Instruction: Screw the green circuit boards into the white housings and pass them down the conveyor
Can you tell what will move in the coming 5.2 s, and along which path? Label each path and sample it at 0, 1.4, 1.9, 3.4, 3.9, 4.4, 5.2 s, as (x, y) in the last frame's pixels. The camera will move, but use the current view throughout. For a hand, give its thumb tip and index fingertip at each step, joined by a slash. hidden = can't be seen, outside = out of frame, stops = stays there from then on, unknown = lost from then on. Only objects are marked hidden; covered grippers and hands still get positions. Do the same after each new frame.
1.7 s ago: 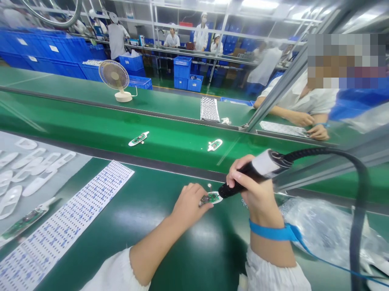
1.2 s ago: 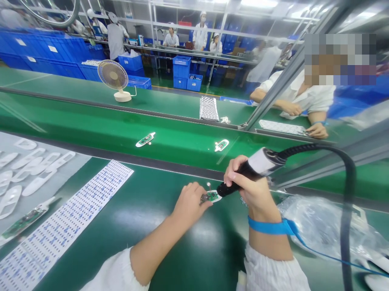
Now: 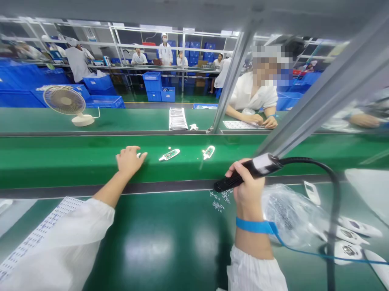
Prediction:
black corded electric screwdriver: (248, 172) (193, 188) (189, 190) (189, 185) (190, 184) (246, 174) (250, 173)
white housing with green circuit board: (134, 156) (103, 246) (108, 241) (145, 223) (154, 221) (172, 216) (174, 162)
left hand: (148, 154)/(142, 151) (174, 212)/(176, 215) (175, 214)/(178, 213) (179, 216)/(176, 212) (178, 216)/(176, 211) (177, 214)/(175, 212) (178, 170)/(176, 167)
right hand: (235, 162)/(240, 165) (184, 184)/(188, 182) (178, 189)/(183, 187) (172, 186)/(178, 183) (172, 187)/(179, 185) (231, 166)/(234, 168) (238, 162)/(242, 166)

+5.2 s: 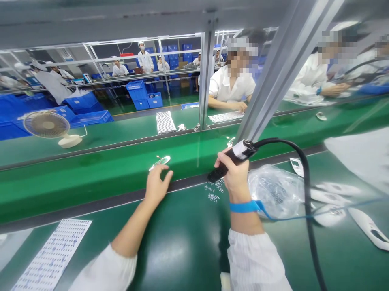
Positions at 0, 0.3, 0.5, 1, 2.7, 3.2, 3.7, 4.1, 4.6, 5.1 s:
black corded electric screwdriver: (232, 160) (234, 161) (235, 161) (232, 162) hidden (204, 167) (186, 173) stops
white housing with green circuit board: (160, 163) (169, 168) (169, 168) (169, 168) (169, 168) (169, 168) hidden hidden hidden hidden
white housing with green circuit board: hidden hidden hidden hidden outside (153, 218) (158, 214) (155, 216) (153, 216) (152, 216)
left hand: (171, 172)/(169, 169) (200, 191)/(200, 185) (201, 187)/(202, 186) (201, 188)/(201, 189) outside (170, 207)/(168, 208) (182, 208)/(179, 205) stops

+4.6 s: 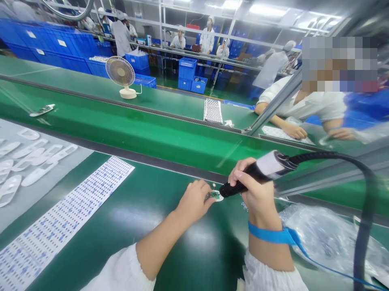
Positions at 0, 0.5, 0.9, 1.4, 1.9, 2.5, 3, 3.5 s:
black corded electric screwdriver: (257, 173) (257, 173) (289, 176) (316, 186) (330, 191) (335, 192) (330, 191) (337, 194)
white housing with green circuit board: (212, 196) (213, 196) (219, 196) (228, 146) (314, 164) stops
left hand: (213, 198)/(211, 195) (213, 198)/(210, 195) (211, 198)/(210, 196) (222, 146)/(218, 147) (242, 190)/(245, 184) (245, 197)/(245, 195) (242, 194)/(242, 195) (241, 205)/(240, 202)
right hand: (234, 170)/(240, 171) (236, 171)/(243, 171) (276, 168)/(277, 166) (300, 171)/(303, 175) (319, 176)/(318, 179) (325, 177)/(321, 180) (317, 174)/(315, 177) (340, 178)/(329, 181)

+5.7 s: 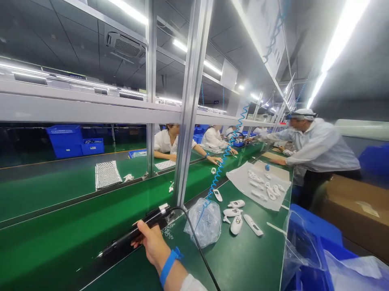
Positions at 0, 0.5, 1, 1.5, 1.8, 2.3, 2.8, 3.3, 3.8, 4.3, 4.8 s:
black corded electric screwdriver: (135, 234) (134, 237) (155, 221) (164, 218) (164, 213) (152, 208) (134, 222) (131, 224) (131, 223) (155, 207) (168, 201)
white housing with green circuit board: hidden hidden hidden outside (9, 277) outside outside outside outside (95, 281) (116, 261)
right hand: (142, 220)/(138, 222) (147, 218)/(138, 223) (145, 214)/(147, 225) (157, 213)/(158, 227) (158, 205)/(159, 209) (139, 211)/(145, 208) (118, 232)/(123, 226) (113, 235)/(120, 232) (114, 235)/(121, 233) (141, 209)/(144, 204) (156, 200)/(160, 198)

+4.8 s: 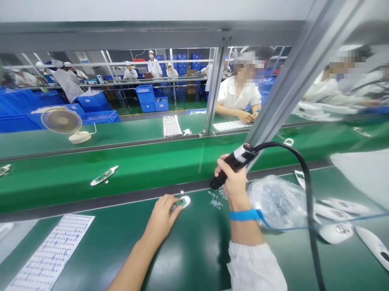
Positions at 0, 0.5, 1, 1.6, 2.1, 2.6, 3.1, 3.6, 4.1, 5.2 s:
black corded electric screwdriver: (232, 165) (235, 164) (237, 164) (235, 164) (238, 164) (242, 165) (241, 165) (245, 166) (247, 167) (207, 171)
white housing with green circuit board: (180, 203) (176, 206) (180, 207) (187, 187) (196, 158) (196, 158) (196, 158) (196, 158) (196, 158) hidden
white housing with green circuit board: (104, 175) (104, 175) (104, 175) (104, 175) (104, 175) (104, 175) (104, 175) (104, 175) (173, 162) (180, 203)
left hand: (180, 204)/(180, 202) (169, 216)/(165, 206) (165, 213)/(169, 215) (177, 193)/(176, 185) (197, 181)/(197, 176) (205, 192)/(205, 193) (206, 191)/(206, 193) (207, 195)/(206, 196) (177, 160)/(176, 161) (189, 204)/(188, 199)
right hand: (218, 159)/(221, 158) (219, 159)/(223, 159) (220, 158)/(225, 158) (221, 157)/(224, 158) (224, 157)/(226, 158) (228, 158)/(230, 158) (227, 158)/(229, 159) (235, 159)/(234, 158) (238, 158)/(238, 158) (192, 172)/(195, 169)

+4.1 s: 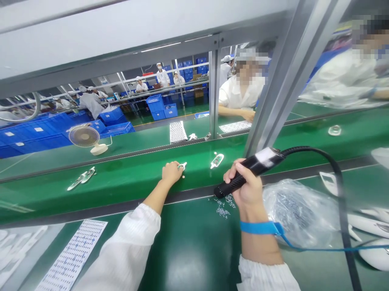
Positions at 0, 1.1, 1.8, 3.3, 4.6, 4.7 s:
black corded electric screwdriver: (248, 172) (203, 178) (198, 178) (223, 173) (225, 172) (226, 173)
white housing with green circuit board: (179, 168) (158, 216) (161, 216) (196, 161) stops
white housing with green circuit board: (77, 181) (77, 181) (77, 181) (77, 181) (142, 161) (149, 160)
left hand: (182, 166)/(181, 167) (193, 212)/(193, 206) (194, 212)/(192, 207) (204, 203)/(205, 202) (154, 158)/(151, 156) (159, 160)/(157, 153)
right hand: (237, 163)/(238, 163) (189, 179)/(192, 176) (182, 182)/(188, 182) (210, 168)/(213, 167) (213, 167)/(215, 166) (213, 166)/(215, 166)

